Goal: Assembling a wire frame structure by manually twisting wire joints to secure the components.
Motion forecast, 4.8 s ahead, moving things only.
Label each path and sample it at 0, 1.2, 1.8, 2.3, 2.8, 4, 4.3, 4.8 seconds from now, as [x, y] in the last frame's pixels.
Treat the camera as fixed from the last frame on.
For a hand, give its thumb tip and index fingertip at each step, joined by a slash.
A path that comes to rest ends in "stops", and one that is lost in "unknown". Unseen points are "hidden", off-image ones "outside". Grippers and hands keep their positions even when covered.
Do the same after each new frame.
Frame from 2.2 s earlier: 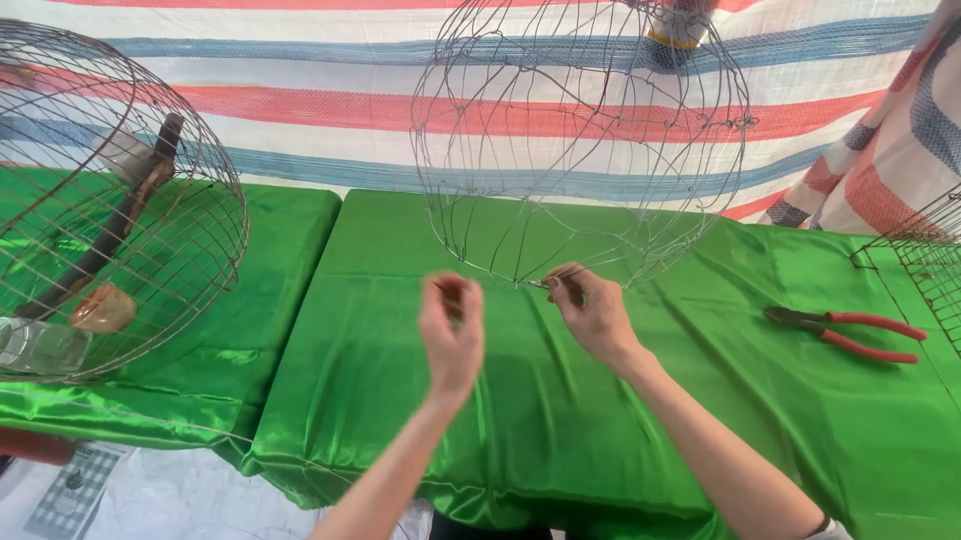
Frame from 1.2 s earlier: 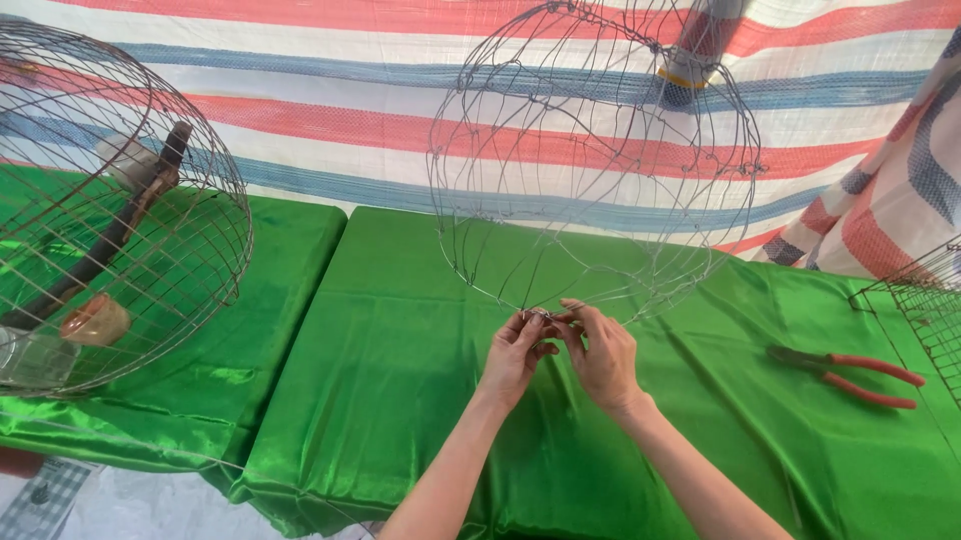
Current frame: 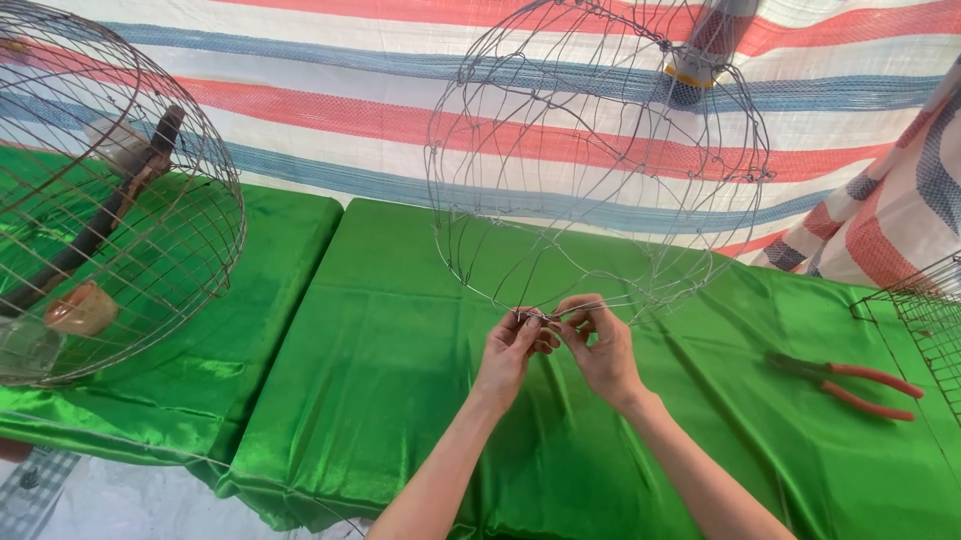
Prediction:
left hand: [537, 320]/[539, 316] [539, 330]/[535, 319] [520, 321]/[540, 310] [536, 300]/[542, 308] [535, 330]/[542, 307] [557, 318]/[545, 323] stops

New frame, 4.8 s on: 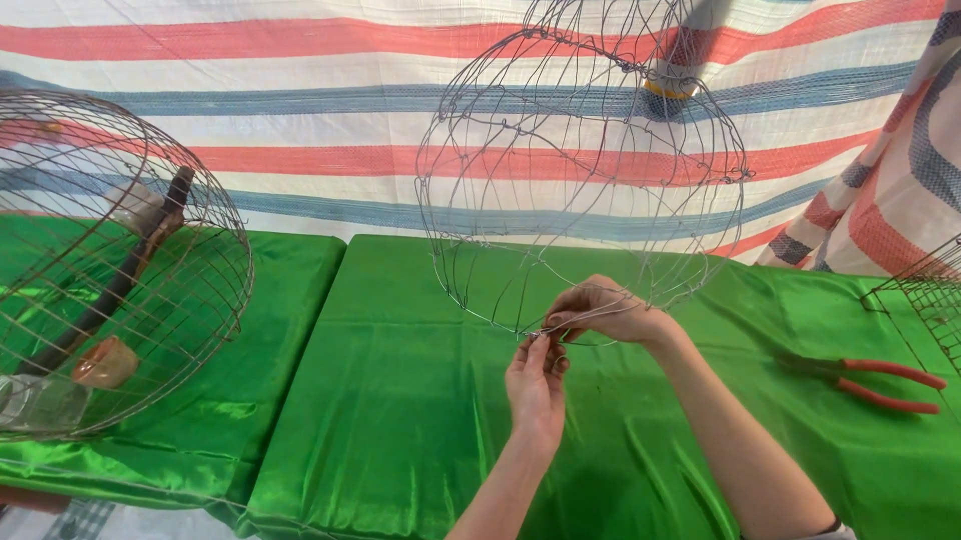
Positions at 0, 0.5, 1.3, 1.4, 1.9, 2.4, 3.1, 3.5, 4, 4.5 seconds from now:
left hand: [547, 338]/[539, 338] [550, 338]/[543, 340] [548, 336]/[542, 341] [547, 337]/[543, 341] [546, 336]/[548, 341] [547, 338]/[552, 342] [546, 342]/[550, 343] [524, 334]/[542, 331] [542, 321]/[546, 333] [549, 329]/[558, 335]
right hand: [548, 325]/[543, 323] [559, 330]/[547, 323] [558, 335]/[546, 328] [559, 333]/[547, 327] [562, 331]/[545, 323] [558, 330]/[544, 325] [552, 324]/[541, 321] [548, 326]/[542, 318] [555, 328]/[557, 323] [554, 345]/[558, 326]

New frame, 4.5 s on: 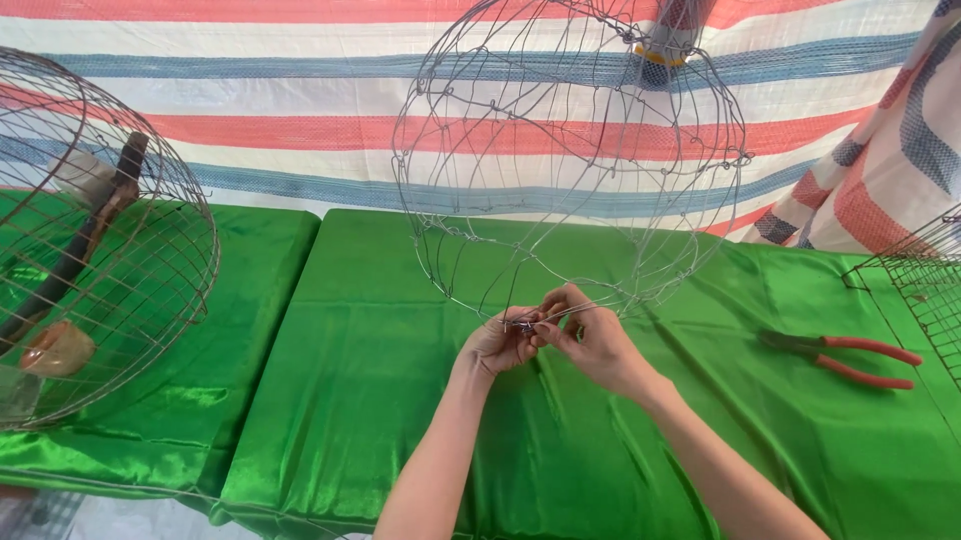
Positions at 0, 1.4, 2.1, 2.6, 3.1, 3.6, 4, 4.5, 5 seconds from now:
silver wire frame structure: [569, 147] [562, 137] [548, 135] [553, 137] [551, 135] stops
left hand: [531, 311]/[541, 316] [523, 307]/[540, 304] [532, 313]/[549, 334] [535, 307]/[556, 322] [527, 303]/[541, 321] [518, 305]/[533, 319] [512, 303]/[530, 322] [510, 303]/[527, 317] [511, 306]/[527, 311]
right hand: [537, 329]/[541, 309] [602, 313]/[592, 311] [573, 304]/[564, 305] [550, 320]/[553, 313] [542, 316]/[551, 309] [554, 328]/[541, 310] [617, 331]/[617, 298] [571, 314]/[595, 283] [601, 312]/[637, 284]

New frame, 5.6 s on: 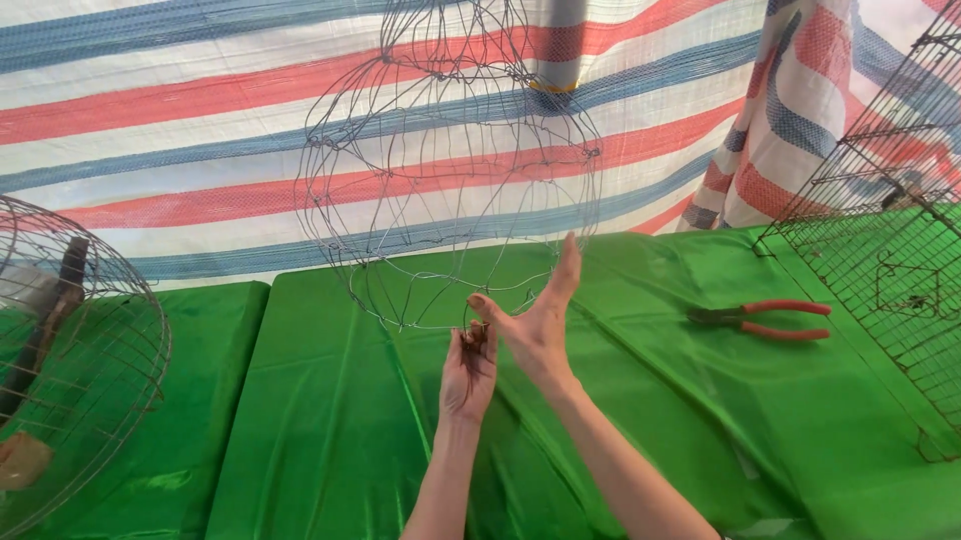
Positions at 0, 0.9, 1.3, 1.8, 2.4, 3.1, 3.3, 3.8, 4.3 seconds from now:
right hand: [468, 299]/[577, 228] [543, 186]/[530, 164] [534, 173]/[521, 171] [526, 184]/[517, 173] [510, 294]/[506, 175] [511, 294]/[472, 190] [509, 296]/[472, 194] [508, 294]/[476, 202] [502, 305]/[470, 202]

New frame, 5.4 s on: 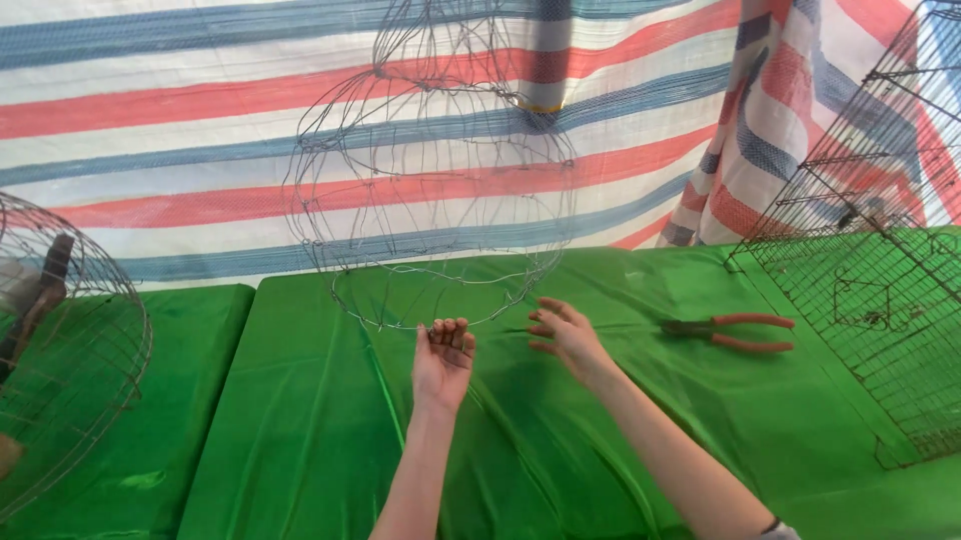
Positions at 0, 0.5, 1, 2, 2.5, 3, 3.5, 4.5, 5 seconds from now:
silver wire frame structure: [432, 177] [432, 176] [431, 182] [441, 185] [443, 188] [448, 185] [449, 187] [445, 183] [444, 180]
left hand: [419, 328]/[438, 328] [412, 323]/[429, 324] [416, 333]/[435, 333] [439, 331]/[449, 342] [449, 326]/[462, 337] [462, 327]/[477, 341] [461, 334]/[473, 352] [484, 299]/[487, 303] [494, 282]/[485, 296]
right hand: [542, 314]/[542, 300] [525, 296]/[517, 283] [499, 304]/[487, 281] [462, 336]/[451, 323] [467, 323]/[456, 332] [471, 329]/[464, 325] [461, 335]/[461, 327] [467, 339]/[464, 332] [484, 357]/[466, 335]

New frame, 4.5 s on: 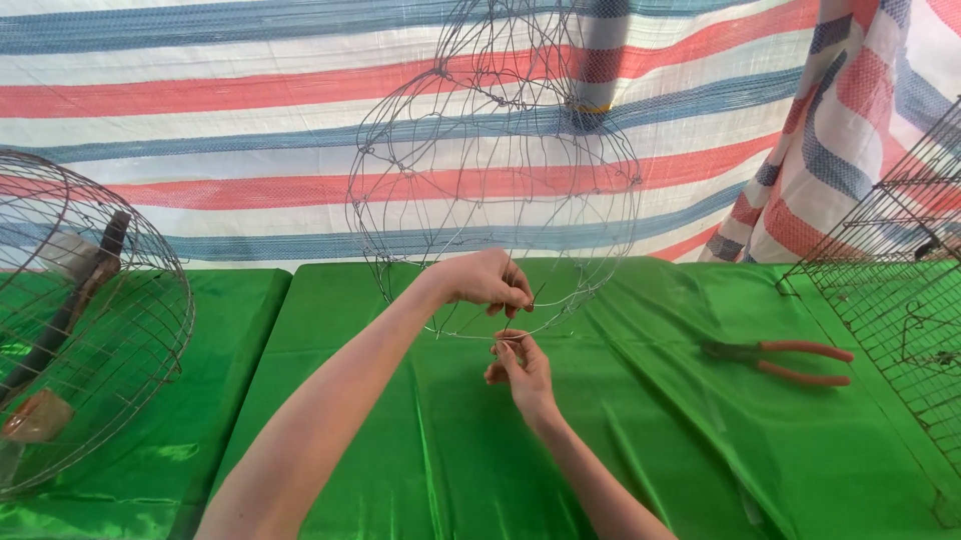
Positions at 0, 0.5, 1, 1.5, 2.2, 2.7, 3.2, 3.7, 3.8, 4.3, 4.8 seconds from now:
left hand: [526, 306]/[528, 310] [539, 289]/[528, 302] [534, 295]/[525, 305] [544, 294]/[524, 312] [508, 336]/[508, 332] [533, 333]/[540, 335] [529, 341]/[534, 322] [526, 339]/[532, 319] [523, 336]/[530, 315] [525, 329]/[539, 314] [532, 332]/[541, 316]
right hand: [504, 343]/[501, 335] [520, 364]/[504, 340] [534, 352]/[514, 337] [546, 339]/[550, 335] [529, 314]/[531, 310] [529, 317]/[531, 305] [530, 312]/[526, 314] [529, 309]/[523, 304] [526, 310]/[524, 304] [565, 319]/[610, 274] [597, 290]/[596, 270]

